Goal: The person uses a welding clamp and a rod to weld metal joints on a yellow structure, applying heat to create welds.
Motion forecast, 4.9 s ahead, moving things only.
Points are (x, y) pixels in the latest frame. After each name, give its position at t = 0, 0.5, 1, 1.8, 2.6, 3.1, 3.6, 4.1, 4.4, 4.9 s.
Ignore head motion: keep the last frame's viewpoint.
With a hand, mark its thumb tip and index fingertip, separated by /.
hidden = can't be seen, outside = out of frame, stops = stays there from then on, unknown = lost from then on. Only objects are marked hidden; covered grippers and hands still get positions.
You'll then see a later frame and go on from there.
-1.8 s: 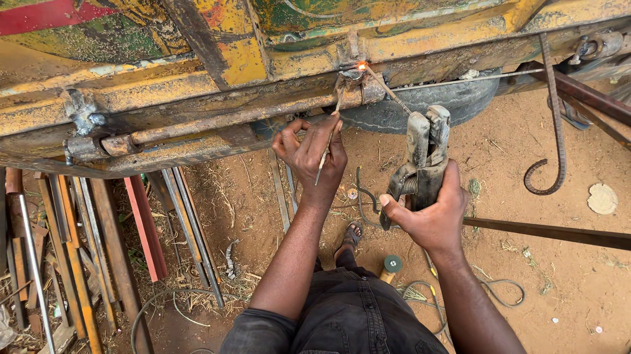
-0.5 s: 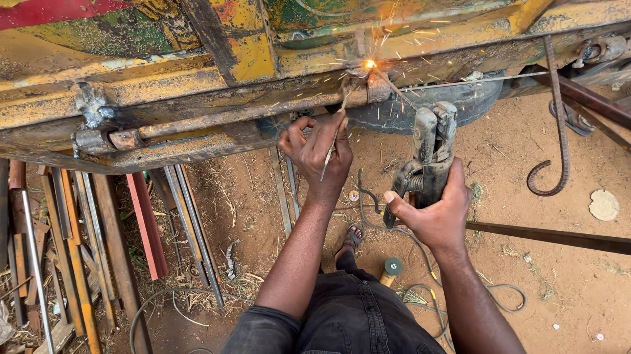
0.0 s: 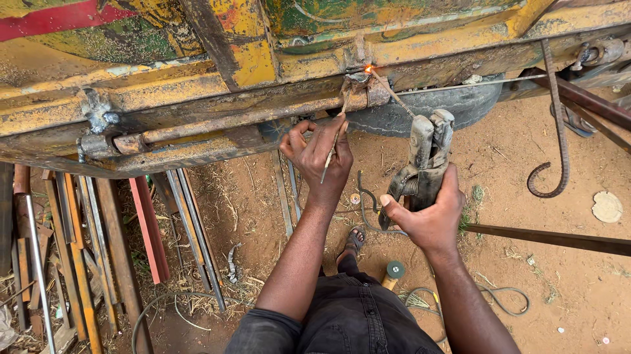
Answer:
welding clamp with electrode: (424, 164) (423, 161) (451, 203) (396, 250) (399, 256) (401, 261) (415, 259) (357, 222) (317, 200) (301, 175)
left hand: (345, 124)/(341, 115) (347, 123)/(343, 114) (348, 125)/(344, 115) (250, 287)/(243, 290) (222, 262)/(199, 250) (277, 279)/(272, 269) (274, 265)/(274, 255) (326, 245)/(333, 217) (290, 217)/(299, 206) (277, 199)/(286, 177)
right hand: (385, 196)/(421, 170) (384, 191)/(421, 163) (403, 220)/(458, 190) (368, 268)/(404, 235) (376, 273)/(403, 245) (389, 278)/(409, 249) (405, 277)/(425, 251) (326, 232)/(372, 209) (295, 224)/(329, 192) (278, 195)/(314, 172)

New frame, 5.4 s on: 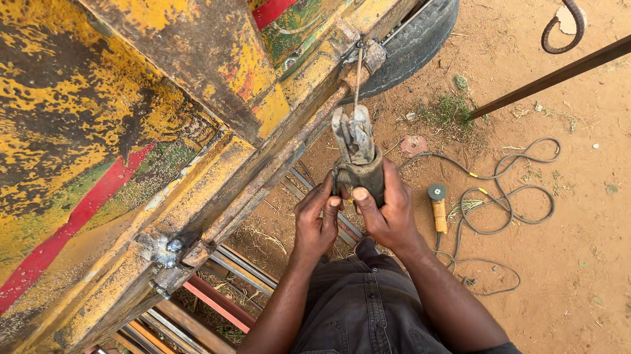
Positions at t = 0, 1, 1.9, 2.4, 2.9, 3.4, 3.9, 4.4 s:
right hand: (354, 189)/(368, 155) (353, 195)/(364, 163) (352, 191)/(362, 165) (353, 194)/(361, 165) (357, 191)/(362, 164) (357, 185)/(361, 163) (361, 179)/(363, 165) (361, 182)/(361, 169)

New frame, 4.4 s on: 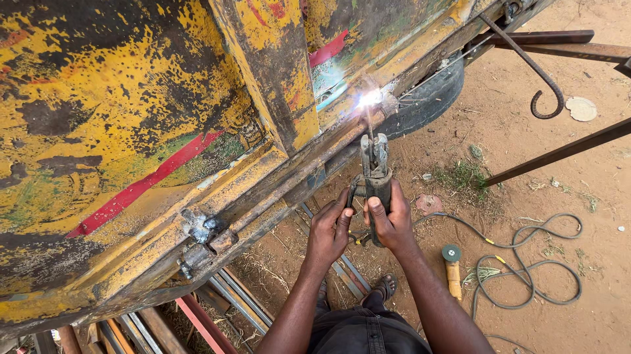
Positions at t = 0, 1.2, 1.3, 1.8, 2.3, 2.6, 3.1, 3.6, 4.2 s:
welding clamp with electrode: (375, 177) (374, 176) (373, 176) (378, 173) (371, 158) stops
left hand: (352, 209)/(347, 188) (351, 210)/(347, 188) (351, 209)/(347, 188) (352, 202)/(349, 182) (348, 189)/(344, 171) stops
right hand: (371, 197)/(372, 189) (369, 196)/(373, 189) (369, 196)/(373, 189) (370, 194)/(376, 179) (364, 179)/(373, 162) stops

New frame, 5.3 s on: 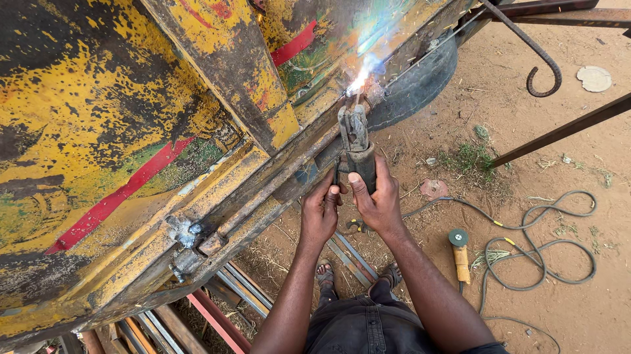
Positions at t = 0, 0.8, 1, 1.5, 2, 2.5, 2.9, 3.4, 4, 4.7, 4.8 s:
welding clamp with electrode: (357, 149) (358, 148) (358, 147) (355, 146) (355, 146) (352, 144) (352, 144) (350, 142) (356, 180) (392, 151) (398, 149)
left hand: (338, 185)/(335, 166) (339, 184)/(336, 164) (338, 184)/(335, 164) (337, 182)/(334, 161) (337, 183)/(333, 163) (335, 181)/(331, 162) (335, 181)/(331, 161) (335, 180)/(330, 160) (345, 222)/(335, 199) (381, 213)/(366, 174) (389, 209)/(371, 170)
right hand: (350, 174)/(360, 157) (352, 173)/(360, 157) (351, 172)/(360, 156) (350, 171)/(358, 152) (350, 171)/(358, 152) (347, 171)/(357, 151) (347, 169)/(355, 152) (346, 168)/(356, 148) (359, 201)/(362, 177) (370, 188)/(396, 153) (376, 183)/(398, 151)

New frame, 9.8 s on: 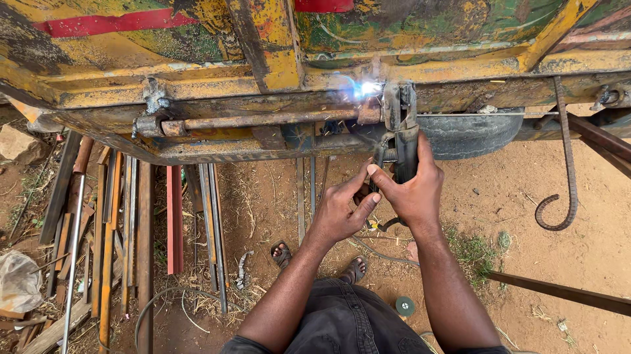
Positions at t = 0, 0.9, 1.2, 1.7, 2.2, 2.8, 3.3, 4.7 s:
right hand: (371, 167)/(407, 128) (373, 170)/(414, 128) (377, 166)/(418, 127) (376, 168)/(419, 127) (375, 167)/(413, 129) stops

